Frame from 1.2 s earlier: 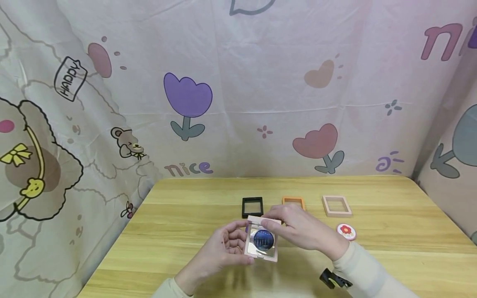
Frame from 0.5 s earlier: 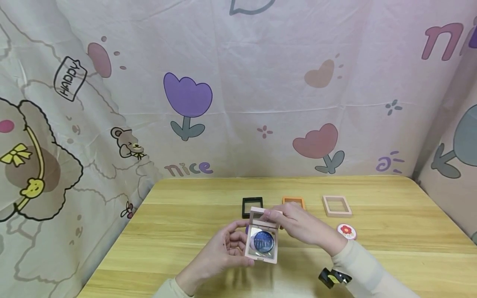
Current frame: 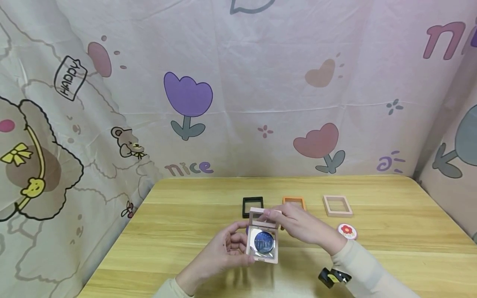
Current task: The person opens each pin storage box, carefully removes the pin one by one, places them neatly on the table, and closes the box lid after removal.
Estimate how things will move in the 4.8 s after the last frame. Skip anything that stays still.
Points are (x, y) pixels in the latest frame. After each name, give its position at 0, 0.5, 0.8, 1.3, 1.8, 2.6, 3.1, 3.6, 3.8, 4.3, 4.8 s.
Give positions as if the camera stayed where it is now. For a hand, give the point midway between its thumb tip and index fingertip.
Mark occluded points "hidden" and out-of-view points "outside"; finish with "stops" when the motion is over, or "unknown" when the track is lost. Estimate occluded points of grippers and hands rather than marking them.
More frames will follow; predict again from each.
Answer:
pale pink hinged display box: (264, 237) (258, 241) (254, 244) (251, 241) (242, 233) (234, 230) (229, 230) (199, 219) (196, 217) (192, 218) (190, 220)
dark blue round pin: (264, 243) (259, 247) (255, 250) (251, 247) (243, 239) (237, 237) (233, 234) (234, 224) (225, 226) (206, 227) (204, 228)
left hand: (250, 243) (245, 237) (242, 239) (237, 238) (229, 231) (224, 229) (217, 229) (184, 221) (181, 218) (176, 217) (176, 218)
right hand: (257, 220) (252, 224) (248, 226) (245, 221) (242, 232) (230, 242) (226, 238) (225, 229) (216, 231) (204, 233) (202, 230)

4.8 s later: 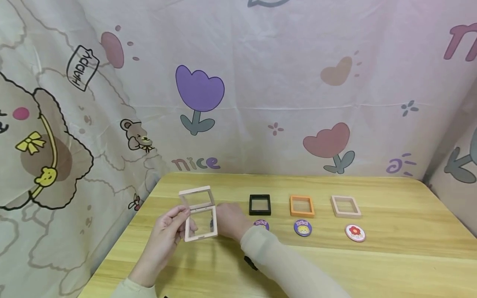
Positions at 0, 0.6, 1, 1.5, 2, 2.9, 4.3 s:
pale pink hinged display box: (199, 215) (206, 217) (227, 221) (257, 228) (265, 230) (272, 223) (268, 223)
left hand: (186, 213) (191, 215) (212, 217) (243, 223) (252, 223) (259, 231) (255, 223)
right hand: (209, 225) (212, 219) (238, 202) (261, 209) (273, 210) (281, 206) (273, 223)

